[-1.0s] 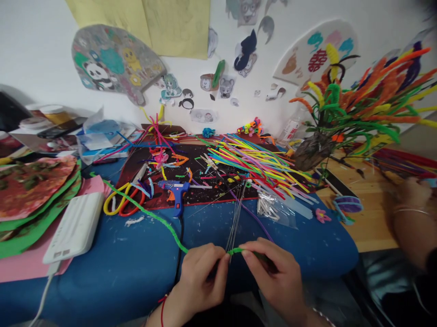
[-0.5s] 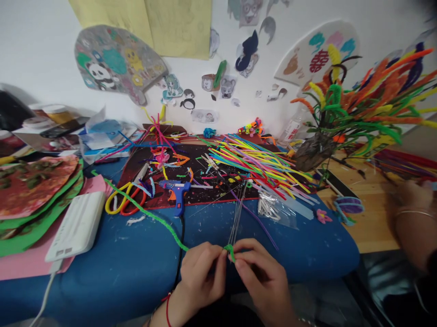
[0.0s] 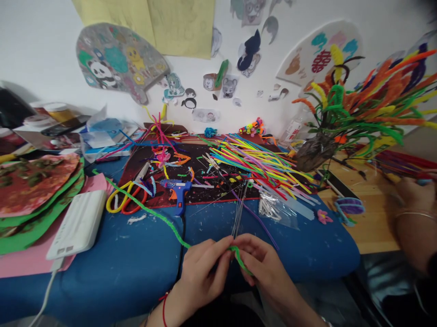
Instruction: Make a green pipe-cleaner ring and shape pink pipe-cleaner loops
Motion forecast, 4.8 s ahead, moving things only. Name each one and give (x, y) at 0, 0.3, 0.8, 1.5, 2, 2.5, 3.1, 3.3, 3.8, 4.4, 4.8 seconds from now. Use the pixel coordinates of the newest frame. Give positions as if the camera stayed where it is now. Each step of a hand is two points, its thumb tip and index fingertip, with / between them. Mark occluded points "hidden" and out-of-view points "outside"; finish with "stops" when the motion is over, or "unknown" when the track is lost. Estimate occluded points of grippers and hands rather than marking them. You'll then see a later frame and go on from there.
left hand: (224, 253)/(233, 243) (227, 251)/(234, 252) (224, 248)/(230, 250) (223, 248)/(231, 247) (223, 256)/(231, 256) (224, 254)/(235, 251) (223, 254)/(230, 255) (224, 258)/(230, 260) (220, 256)/(227, 257) (221, 262)/(227, 263) (219, 262)/(226, 264)
right hand: (235, 249)/(232, 253) (235, 249)/(233, 255) (239, 245)/(230, 239) (238, 256)/(229, 259) (244, 242)/(240, 247) (240, 240)/(236, 243) (236, 249)/(233, 252) (243, 240)/(239, 244) (240, 267)/(235, 266) (242, 255)/(239, 258) (237, 275)/(229, 270)

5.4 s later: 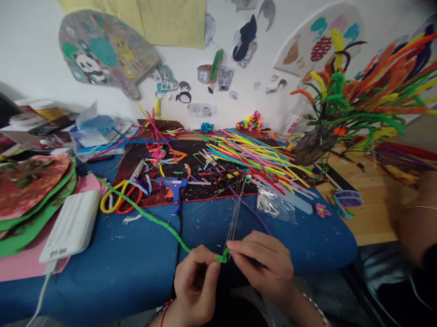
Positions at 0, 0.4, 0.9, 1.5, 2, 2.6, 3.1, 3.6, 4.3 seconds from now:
long green pipe-cleaner stem: (177, 237) (175, 236) (172, 233) (163, 226) (157, 226) (159, 219) (160, 232) (137, 219) (157, 213)
blue hot glue gun: (175, 188) (175, 188) (175, 188) (175, 188) (169, 186) (180, 173) (175, 169) (236, 189) (241, 227)
left hand: (213, 263)/(219, 264) (214, 256)/(222, 253) (204, 245)/(207, 247) (188, 243)/(195, 244) (187, 244)/(190, 247) (167, 238)/(169, 241) (171, 269)/(174, 267) (156, 229)/(159, 233) (180, 220)/(186, 221)
right hand: (236, 248)/(227, 246) (233, 239)/(224, 239) (222, 233)/(214, 235) (202, 221)/(189, 224) (165, 198)/(179, 199) (177, 187)/(177, 189) (178, 189)/(179, 179) (227, 203)/(226, 192) (229, 237)/(231, 242)

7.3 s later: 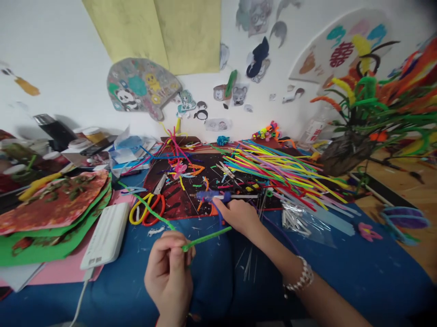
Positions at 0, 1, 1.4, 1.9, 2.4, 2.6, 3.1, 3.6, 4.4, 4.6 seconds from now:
long green pipe-cleaner stem: (171, 227) (183, 231) (187, 231) (182, 236) (186, 249) (185, 252) (183, 253) (187, 254) stops
left hand: (179, 246)/(182, 248) (204, 253)/(210, 253) (208, 247)/(214, 249) (210, 245)/(214, 245) (223, 258)/(229, 265) (224, 261)/(230, 268) (226, 251)/(230, 255) (226, 259)/(231, 266) (229, 258)/(232, 265) (230, 262)/(235, 270)
right hand: (216, 198)/(227, 218) (236, 230)/(238, 243) (238, 237)/(238, 252) (234, 270)/(234, 282) (231, 245)/(228, 254) (233, 236)/(232, 245) (238, 257)/(234, 266) (237, 263)/(231, 275) (242, 278)/(235, 283) (236, 262)/(231, 270)

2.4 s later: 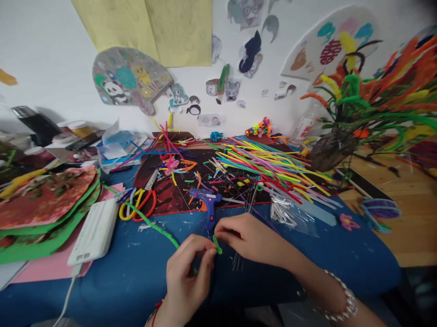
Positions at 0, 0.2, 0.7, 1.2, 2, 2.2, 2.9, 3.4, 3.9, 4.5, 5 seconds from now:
long green pipe-cleaner stem: (174, 242) (173, 244) (170, 245) (175, 246) (174, 249) (175, 249) (172, 247) (175, 248) (181, 248) (179, 250) (185, 247)
left hand: (210, 249)/(216, 255) (211, 251)/(216, 257) (213, 242)/(217, 246) (213, 249)/(217, 255) (215, 249)/(219, 255) (216, 252)/(221, 259) (220, 249)/(224, 250) (227, 245)/(223, 253) (232, 251)/(232, 256) (236, 259)/(231, 261) (231, 253)/(235, 257)
right hand: (218, 236)/(215, 245) (220, 227)/(218, 236) (223, 247)/(219, 256) (224, 253)/(217, 264) (227, 266)/(220, 271) (222, 252)/(218, 259) (230, 234)/(224, 238) (232, 235)/(228, 241) (239, 260)/(235, 266) (240, 245)/(236, 247) (248, 261)/(241, 260)

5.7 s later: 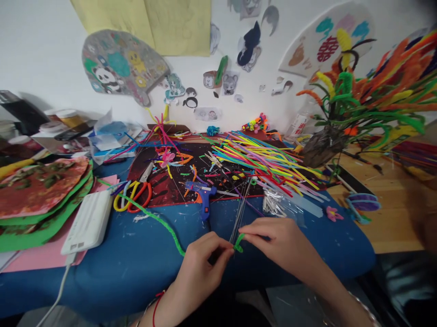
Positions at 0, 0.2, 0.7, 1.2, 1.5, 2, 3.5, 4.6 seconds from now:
left hand: (231, 250)/(234, 256) (228, 245)/(234, 251) (233, 256)/(236, 262) (227, 244)/(231, 251) (233, 251)/(234, 259) (234, 242)/(236, 250) (221, 242)/(225, 251) (218, 238)/(221, 251)
right hand: (247, 233)/(238, 236) (247, 253)/(236, 257) (242, 240)/(233, 246) (243, 259)/(232, 261) (243, 239)/(232, 238) (253, 243)/(239, 245) (236, 248)/(226, 247) (232, 243)/(224, 248)

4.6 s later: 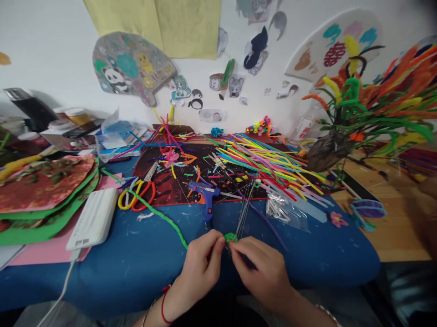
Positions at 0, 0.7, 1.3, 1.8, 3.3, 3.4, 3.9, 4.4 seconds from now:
long green pipe-cleaner stem: (181, 235) (187, 231) (187, 236) (191, 232) (182, 236) stops
left hand: (222, 239)/(225, 253) (229, 256)/(236, 264) (225, 247)/(235, 252) (235, 268)/(239, 273) (228, 240)/(232, 253) (230, 241)/(235, 253) (227, 232)/(229, 248) (231, 240)/(233, 259)
right hand: (236, 245)/(228, 249) (246, 243)/(246, 253) (237, 245)/(232, 249) (248, 264)/(248, 265) (238, 236)/(239, 244) (240, 235)/(241, 243) (236, 229)/(238, 241) (243, 247)/(232, 241)

